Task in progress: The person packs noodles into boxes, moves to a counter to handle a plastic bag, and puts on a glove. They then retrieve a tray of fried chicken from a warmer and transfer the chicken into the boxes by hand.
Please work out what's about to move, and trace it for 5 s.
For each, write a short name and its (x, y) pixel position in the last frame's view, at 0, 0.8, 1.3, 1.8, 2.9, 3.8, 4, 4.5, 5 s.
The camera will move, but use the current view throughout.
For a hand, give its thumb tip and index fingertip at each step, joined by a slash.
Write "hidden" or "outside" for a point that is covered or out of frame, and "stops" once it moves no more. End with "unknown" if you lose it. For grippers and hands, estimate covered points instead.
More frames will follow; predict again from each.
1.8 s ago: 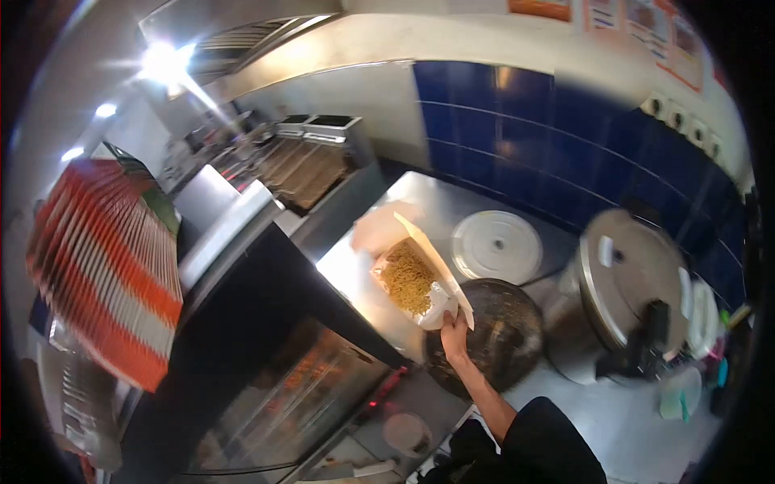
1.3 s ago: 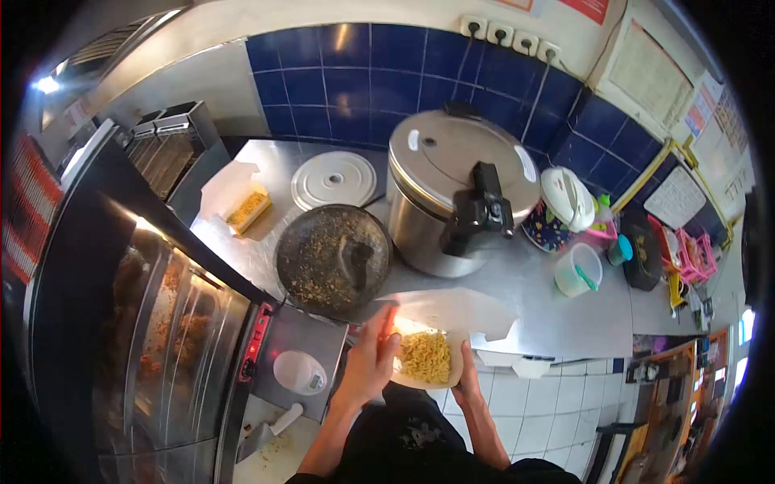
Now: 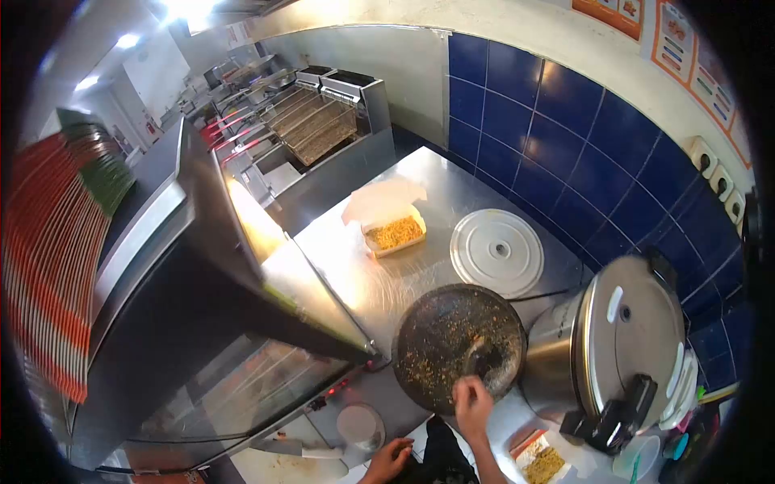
paper takeaway box of noodles: (540, 460) (540, 460) (540, 460) (540, 460) (559, 476) hidden hidden hidden hidden
paper takeaway box of noodles: (392, 231) (417, 287) (434, 327) outside (512, 463) (523, 452) stops
sliding glass warmer door: hidden hidden hidden hidden (177, 420) (177, 420) (177, 420) (189, 417) (242, 372)

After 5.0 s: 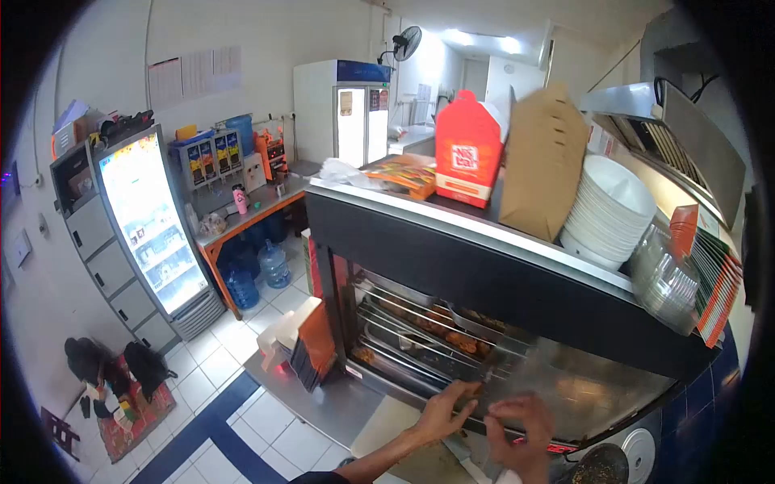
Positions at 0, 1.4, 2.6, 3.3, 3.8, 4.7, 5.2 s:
clear plastic glove: hidden (462, 155) outside outside outside outside outside
left hand: (474, 397)/(476, 385) (368, 172)/(367, 154) outside outside outside outside outside
right hand: (487, 411)/(499, 410) (585, 237)/(636, 157) outside outside outside outside outside

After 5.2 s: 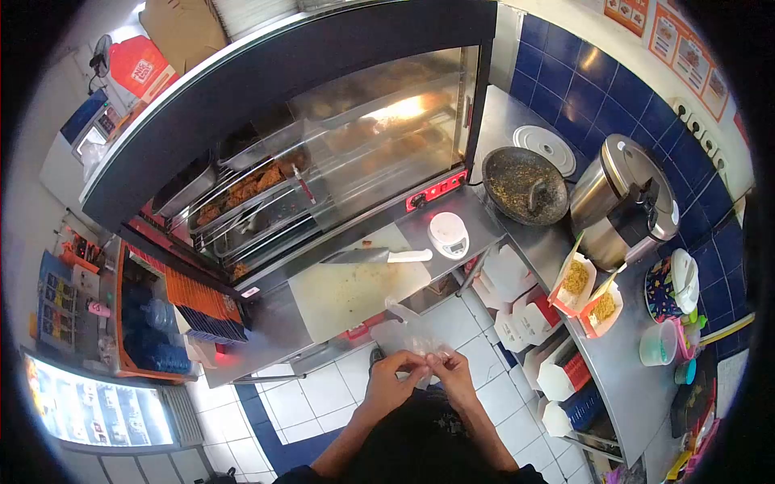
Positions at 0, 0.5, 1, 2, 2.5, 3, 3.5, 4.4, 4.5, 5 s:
clear plastic glove: (409, 336) (392, 338) (354, 308) (254, 286) hidden hidden hidden hidden hidden hidden
metal tray of fried chicken: (184, 185) (184, 185) (184, 185) (188, 193) (190, 197) (189, 216) (204, 255) (324, 308) (329, 308) (320, 295)
left hand: (426, 365)/(423, 357) (407, 365)/(410, 356) (366, 339)/(365, 330) (262, 267)/(254, 243) (170, 199)/(183, 198) (180, 239)/(186, 241) (205, 327)/(218, 336) (315, 304)/(308, 290) (314, 305)/(310, 292) (280, 290)/(278, 279)
right hand: (427, 355)/(425, 357) (427, 342)/(433, 345) (377, 344)/(379, 336) (260, 308)/(259, 303) (253, 308)/(257, 307) (249, 261)/(255, 265) (218, 238)/(223, 232) (352, 317)/(352, 311) (356, 320)/(356, 314) (346, 304)/(351, 298)

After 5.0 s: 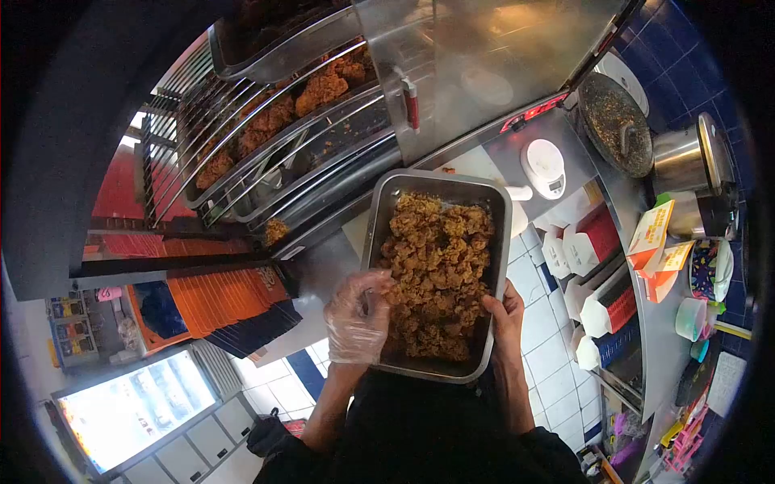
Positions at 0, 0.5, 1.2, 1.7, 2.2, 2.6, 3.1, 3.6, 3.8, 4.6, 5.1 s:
metal tray of fried chicken: (436, 276) (428, 286) (430, 285) (431, 285) (431, 285) (433, 296) (440, 298) (437, 311) (434, 311) (422, 311) (415, 318)
fried chicken piece: hidden hidden (397, 316) (394, 319) (384, 302) (478, 479) (473, 448) hidden hidden hidden hidden
left hand: (386, 288)/(383, 273) (393, 304)/(384, 291) (404, 327)/(387, 300) (393, 329)/(386, 310) (380, 309)/(376, 292) outside (427, 467)/(434, 434) (415, 312)/(402, 288) (417, 325)/(409, 296) (431, 296)/(429, 281) (456, 263)/(453, 241)
right hand: (484, 294)/(484, 280) (477, 301)/(477, 292) (479, 302)/(482, 298) (481, 302)/(483, 294) (480, 304)/(482, 294) (493, 319)/(494, 301) (503, 339)/(503, 313) (492, 336)/(498, 327) (489, 337)/(497, 333) (478, 339)/(498, 345) (471, 341)/(491, 347)

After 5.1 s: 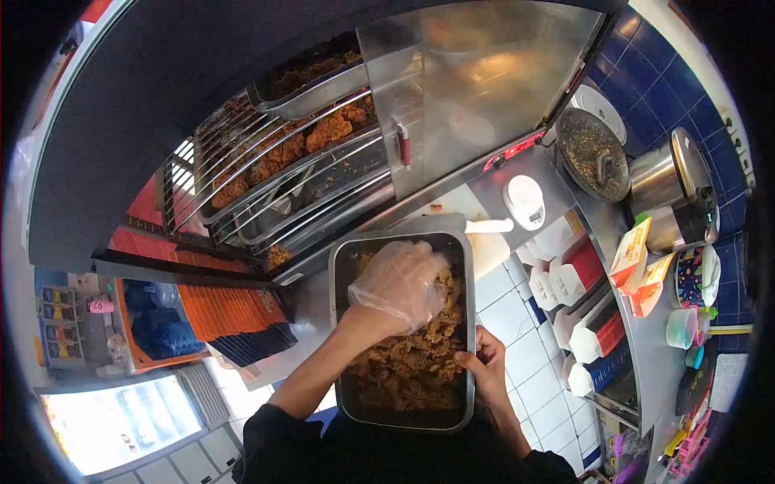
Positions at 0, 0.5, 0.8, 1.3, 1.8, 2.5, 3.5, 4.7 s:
metal tray of fried chicken: (402, 329) (405, 330) (411, 325) (414, 324) (422, 318) (596, 357) (655, 371) (663, 352)
fried chicken piece: hidden (426, 277) (412, 298) (407, 321) (401, 306) (588, 330) (665, 321) (644, 302)
left hand: (437, 279)/(434, 260) (418, 278)/(421, 260) (406, 305)/(408, 284) (415, 330)/(416, 311) (409, 314)/(408, 298) (597, 338)/(603, 326) (670, 326)/(674, 319) (661, 347)/(665, 345)
right hand: (453, 350)/(473, 354) (455, 348)/(472, 351) (464, 345)/(477, 348) (464, 341)/(477, 344) (472, 341)/(481, 338) (588, 393)/(594, 377) (639, 401)/(641, 395) (656, 379)/(648, 383)

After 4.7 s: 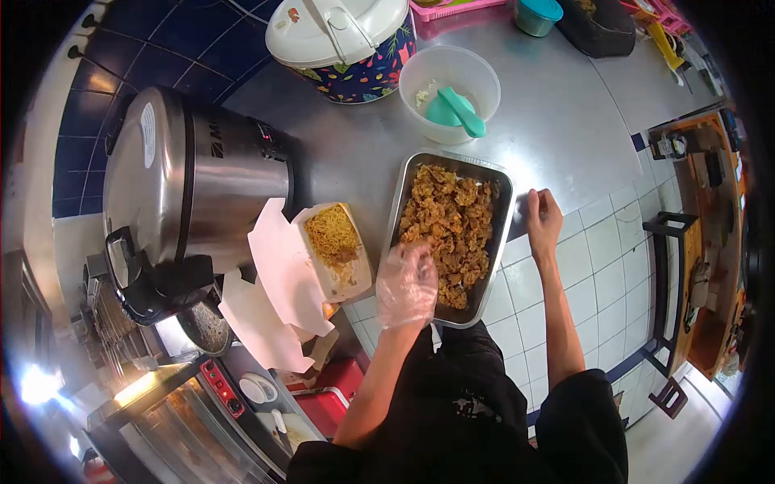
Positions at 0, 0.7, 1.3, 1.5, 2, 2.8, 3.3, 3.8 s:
fried chicken piece: hidden hidden (420, 239) (409, 242) (334, 285) (411, 274) hidden hidden
left hand: (427, 257)/(428, 242) (436, 216)/(424, 203) (420, 243)/(410, 229) (418, 260)/(404, 249) (337, 287)/(327, 284) (410, 280)/(406, 268) (411, 418)/(399, 397) (349, 288)/(331, 273)
right hand: (534, 187)/(533, 204) (503, 202)/(504, 218) (514, 197)/(514, 209) (502, 201)/(504, 208) (508, 185)/(512, 187) stops

